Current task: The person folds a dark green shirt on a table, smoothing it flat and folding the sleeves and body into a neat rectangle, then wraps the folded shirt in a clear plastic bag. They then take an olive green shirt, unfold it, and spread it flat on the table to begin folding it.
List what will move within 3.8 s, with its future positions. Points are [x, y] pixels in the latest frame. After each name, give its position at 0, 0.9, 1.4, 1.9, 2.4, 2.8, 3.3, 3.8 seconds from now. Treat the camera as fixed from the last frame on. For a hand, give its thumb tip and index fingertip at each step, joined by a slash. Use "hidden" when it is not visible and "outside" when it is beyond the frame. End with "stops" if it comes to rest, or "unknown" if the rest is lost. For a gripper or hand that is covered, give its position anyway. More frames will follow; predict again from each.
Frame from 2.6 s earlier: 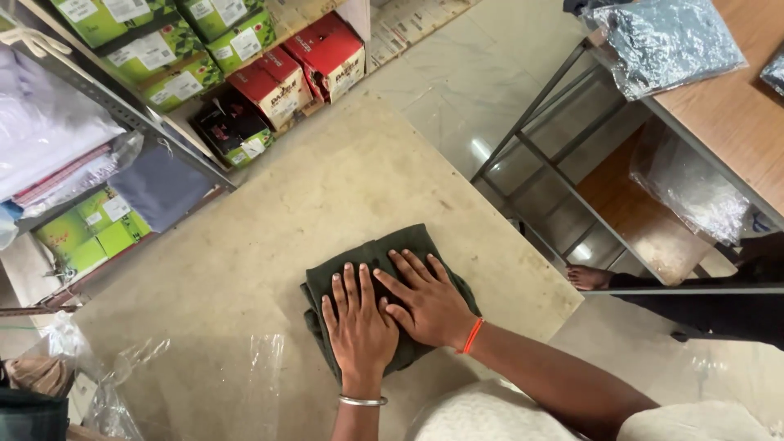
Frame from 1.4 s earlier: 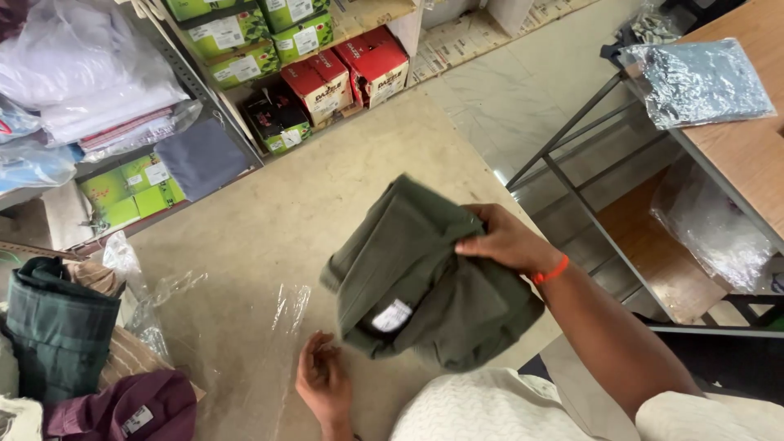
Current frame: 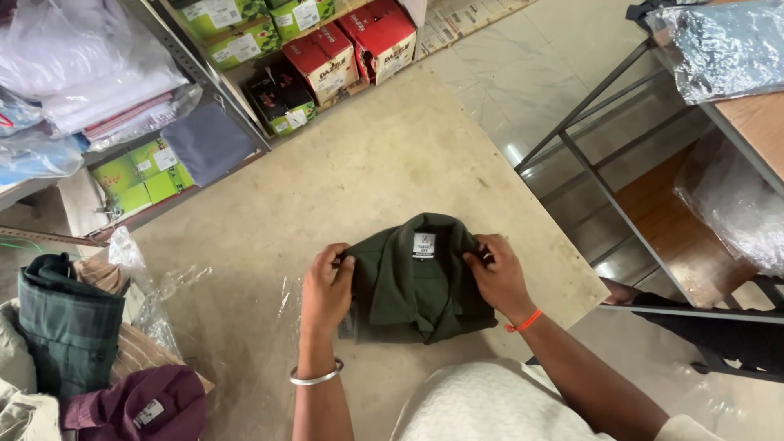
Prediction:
left hand: [349, 256]/[347, 248] [344, 250]/[330, 229] [410, 249]/[382, 214] [407, 252]/[377, 216] [415, 257]/[375, 218] [410, 260]/[367, 222] [440, 325]/[406, 287] [388, 303]/[362, 286]
right hand: [467, 255]/[471, 240] [444, 243]/[448, 203] [435, 277]/[440, 235] [428, 272]/[440, 224] [428, 269]/[424, 232] [442, 266]/[433, 233] [491, 284]/[484, 276] [488, 278]/[481, 271]

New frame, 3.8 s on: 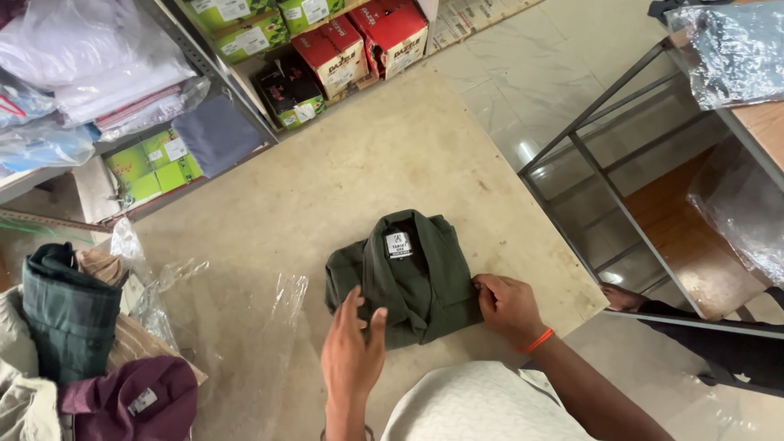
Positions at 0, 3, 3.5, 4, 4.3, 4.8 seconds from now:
clear plastic bag: hidden hidden hidden [358, 387] [364, 350] [308, 369]
right hand: [483, 286]/[476, 279] [479, 276]/[473, 269] [482, 278]/[475, 273] [544, 342]/[494, 269] [506, 302]/[493, 271] [514, 312]/[509, 291]

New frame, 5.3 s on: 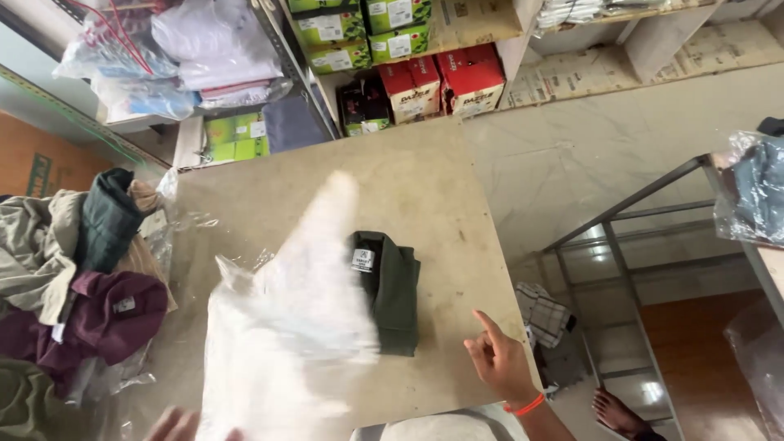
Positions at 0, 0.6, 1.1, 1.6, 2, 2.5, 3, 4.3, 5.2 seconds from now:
dark green shirt: [370, 294] [370, 294] [370, 294] [370, 294] [370, 294] [370, 294] [370, 294] [456, 315] [469, 332]
clear plastic bag: [319, 333] [405, 312] [391, 312] [357, 323] [299, 344] [293, 333] [270, 304] [277, 287] [298, 283]
right hand: [469, 342]/[474, 311] [481, 330]/[471, 286] [482, 324]/[467, 298] [461, 299]/[456, 278] [417, 316]/[410, 307] [392, 304]/[387, 303] [352, 348]/[341, 312] [448, 349]/[443, 303] [452, 299]/[444, 264]

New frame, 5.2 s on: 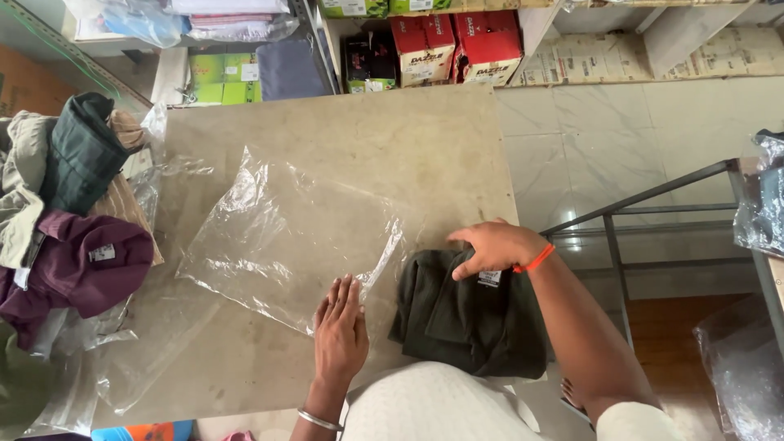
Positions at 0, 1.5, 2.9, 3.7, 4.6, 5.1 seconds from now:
dark green shirt: [469, 312] [446, 305] [451, 290] [421, 278] [338, 319] [338, 319]
clear plastic bag: [298, 243] [306, 239] [320, 199] [412, 147] [419, 191] [392, 213]
left hand: [359, 307]/[355, 280] [354, 306]/[357, 283] [377, 302]/[394, 284] [343, 245]/[336, 226] [322, 250]/[325, 240] [297, 295]/[300, 275]
right hand: [458, 278]/[451, 241] [426, 262]/[416, 251] [437, 242]/[447, 214] [462, 233]/[456, 244] [433, 297]/[426, 294] [434, 326]/[429, 319]

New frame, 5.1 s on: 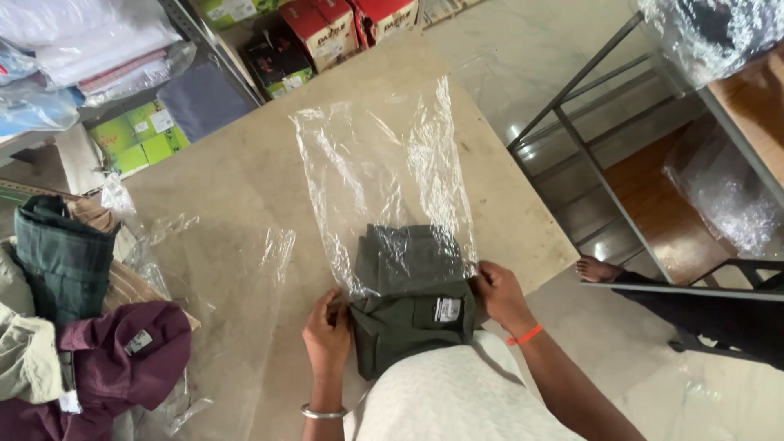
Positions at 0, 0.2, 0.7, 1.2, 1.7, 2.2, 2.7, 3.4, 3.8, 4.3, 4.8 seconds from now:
dark green shirt: [413, 298] [413, 298] [413, 298] [413, 298] [393, 299] [398, 284] [398, 261] [367, 282] [390, 249] [367, 253] [362, 243]
clear plastic bag: [386, 196] [379, 199] [373, 227] [379, 256] [365, 280] [413, 282] [406, 261] [367, 282] [378, 219] [376, 243] [377, 242]
left hand: [341, 308]/[335, 290] [340, 311]/[329, 292] [335, 346]/[325, 316] [343, 367]/[320, 336] [281, 377]/[275, 354] [449, 415]/[460, 360] [351, 297]/[315, 279] [363, 320]/[341, 289] [350, 303]/[341, 292] [382, 337]/[353, 304] [325, 320]/[289, 287]
right hand: [475, 274]/[467, 271] [470, 279]/[466, 269] [475, 297]/[465, 280] [482, 307]/[468, 293] [496, 269]/[482, 211] [506, 182]/[505, 149] [476, 242]/[515, 212] [428, 327]/[433, 323] [420, 218]/[458, 143] [422, 296]/[418, 255] [450, 265]/[443, 248]

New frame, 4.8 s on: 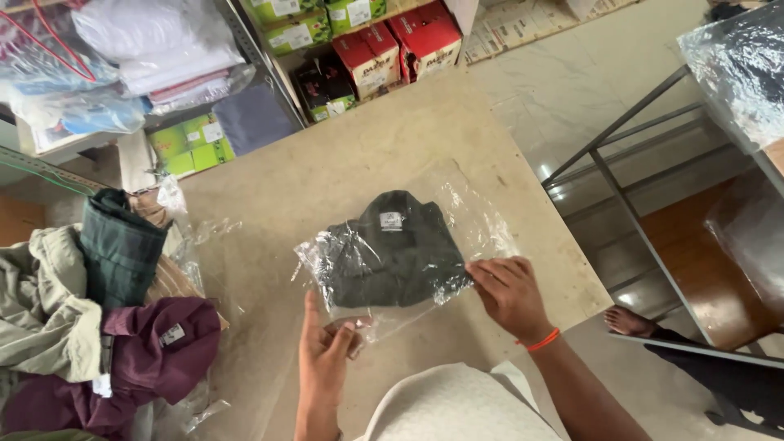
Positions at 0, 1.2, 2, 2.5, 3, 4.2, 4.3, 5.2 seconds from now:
dark green shirt: [390, 254] [412, 271] stops
clear plastic bag: [404, 254] [428, 271] stops
left hand: [346, 324]/[315, 290] [358, 386]/[352, 357] [419, 294]/[400, 258] [417, 293]/[401, 259] [414, 289]/[398, 258] [402, 292]/[363, 265] stops
right hand: [474, 282]/[468, 265] [501, 348]/[501, 307] [437, 298]/[439, 263] [437, 297]/[442, 262] [438, 296]/[441, 262] [438, 297]/[438, 262] stops

